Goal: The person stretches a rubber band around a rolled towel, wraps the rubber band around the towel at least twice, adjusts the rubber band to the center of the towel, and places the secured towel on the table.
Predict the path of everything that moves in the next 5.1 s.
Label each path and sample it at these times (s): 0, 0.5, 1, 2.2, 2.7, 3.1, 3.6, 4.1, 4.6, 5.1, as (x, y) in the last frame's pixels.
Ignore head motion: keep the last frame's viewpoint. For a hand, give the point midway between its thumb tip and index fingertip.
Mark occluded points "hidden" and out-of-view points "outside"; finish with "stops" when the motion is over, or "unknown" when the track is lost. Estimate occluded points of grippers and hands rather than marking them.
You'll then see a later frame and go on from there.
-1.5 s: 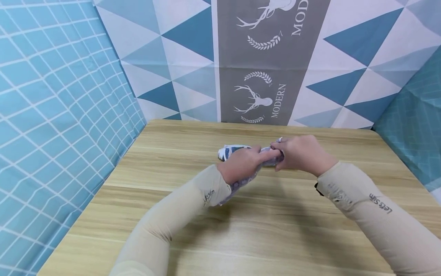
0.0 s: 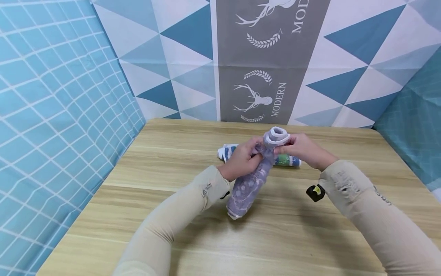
purple rolled towel: (254, 176) (262, 161) (273, 163) (270, 179) (271, 188) (259, 194) (248, 173) (261, 185) (265, 178) (266, 186)
thin rubber band: (270, 149) (259, 131) (268, 140) (255, 157) (255, 162) (253, 159) (237, 144) (248, 158) (254, 152) (254, 157)
left hand: (261, 149) (255, 135) (256, 140) (245, 150) (249, 151) (246, 145) (221, 129) (233, 144) (242, 142) (241, 149)
right hand: (271, 150) (262, 143) (269, 154) (260, 158) (257, 166) (261, 168) (257, 182) (252, 166) (252, 154) (252, 150)

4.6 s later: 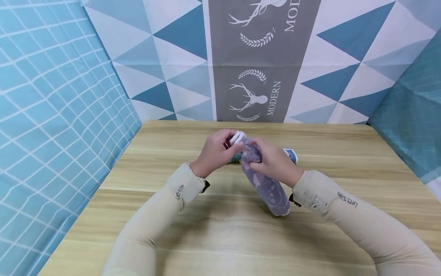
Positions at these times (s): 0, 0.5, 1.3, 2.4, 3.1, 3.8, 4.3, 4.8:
purple rolled towel: (260, 177) (262, 185) (237, 165) (245, 169) (258, 161) (255, 169) (259, 176) (257, 168)
thin rubber band: (249, 152) (249, 157) (235, 145) (243, 146) (245, 148) (248, 150) stops
left hand: (237, 142) (236, 149) (225, 131) (236, 132) (242, 137) (241, 139) (245, 142) (232, 131)
right hand: (247, 153) (247, 150) (251, 160) (247, 140) (255, 154) (249, 148) (246, 150) (252, 160)

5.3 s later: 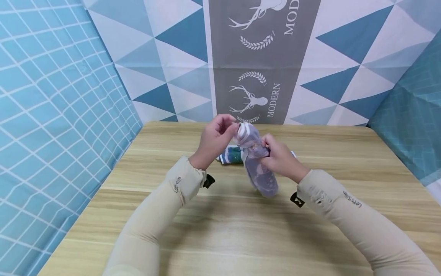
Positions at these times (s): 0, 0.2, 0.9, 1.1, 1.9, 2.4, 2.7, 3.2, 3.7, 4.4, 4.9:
purple rolled towel: (257, 161) (253, 165) (250, 174) (247, 185) (240, 184) (249, 182) (254, 170) (257, 169) (251, 178) (243, 182) (246, 184)
thin rubber band: (254, 149) (254, 150) (247, 151) (243, 154) (239, 157) (239, 156) (246, 152) (249, 150) (247, 152) (243, 158) (243, 160)
left hand: (236, 127) (243, 139) (239, 140) (238, 143) (234, 134) (229, 133) (229, 129) (236, 138) (238, 138) (240, 140) (233, 131)
right hand: (257, 155) (254, 155) (248, 148) (245, 152) (245, 166) (242, 160) (247, 156) (252, 156) (251, 150) (242, 159) (252, 166)

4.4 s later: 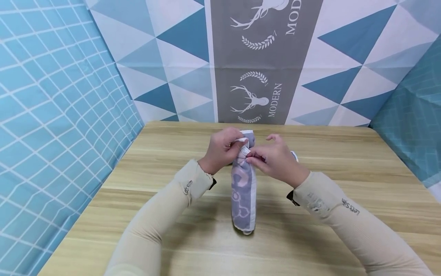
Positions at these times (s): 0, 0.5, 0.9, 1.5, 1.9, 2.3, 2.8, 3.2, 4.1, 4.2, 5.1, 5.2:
purple rolled towel: (243, 182) (247, 184) (250, 188) (251, 183) (252, 183) (261, 179) (265, 175) (257, 164) (258, 169) (255, 165) (250, 162) (250, 162)
thin rubber band: (243, 159) (243, 160) (248, 166) (248, 165) (246, 162) (250, 162) (254, 162) (252, 157) (248, 160) (249, 159) (243, 154) (245, 155)
left hand: (241, 140) (233, 132) (239, 142) (242, 142) (240, 139) (245, 143) (243, 138) (231, 127) (236, 132) (237, 132) (223, 125) (225, 125)
right hand: (243, 160) (253, 166) (253, 168) (249, 163) (244, 157) (250, 151) (255, 157) (260, 160) (247, 154) (245, 154) (252, 164) (253, 162)

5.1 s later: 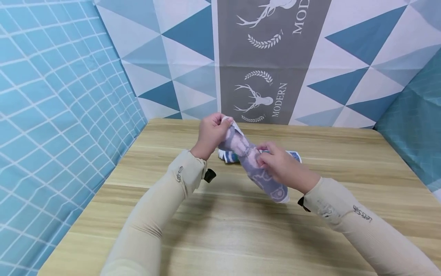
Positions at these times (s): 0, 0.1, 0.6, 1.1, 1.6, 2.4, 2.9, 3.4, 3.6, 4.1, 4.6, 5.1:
purple rolled towel: (254, 162) (255, 162) (261, 157) (259, 166) (252, 175) (253, 176) (254, 166) (255, 166) (256, 173) (257, 180) (253, 172) (252, 155)
thin rubber band: (248, 153) (249, 154) (258, 152) (255, 153) (248, 156) (249, 166) (251, 159) (252, 157) (249, 160) (248, 168) (251, 170) (253, 156)
left hand: (228, 123) (230, 124) (239, 119) (244, 139) (245, 138) (236, 129) (234, 122) (242, 138) (240, 142) (246, 145) (237, 135) (228, 125)
right hand: (256, 163) (258, 162) (259, 150) (255, 153) (248, 156) (254, 178) (253, 165) (255, 160) (251, 161) (250, 168) (259, 181) (252, 161)

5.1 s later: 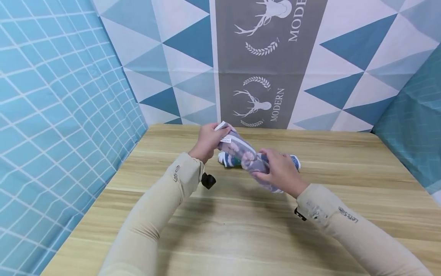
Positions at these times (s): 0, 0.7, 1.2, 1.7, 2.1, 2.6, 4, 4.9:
purple rolled towel: (250, 159) (257, 162) (256, 173) (256, 178) (255, 179) (251, 180) (253, 174) (250, 187)
thin rubber band: (252, 159) (255, 159) (250, 167) (251, 170) (250, 170) (248, 172) (248, 167) (245, 178)
left hand: (227, 129) (235, 142) (235, 157) (239, 159) (238, 158) (230, 155) (230, 157) (230, 160)
right hand: (250, 164) (255, 158) (251, 165) (252, 169) (251, 169) (256, 180) (249, 167) (249, 180)

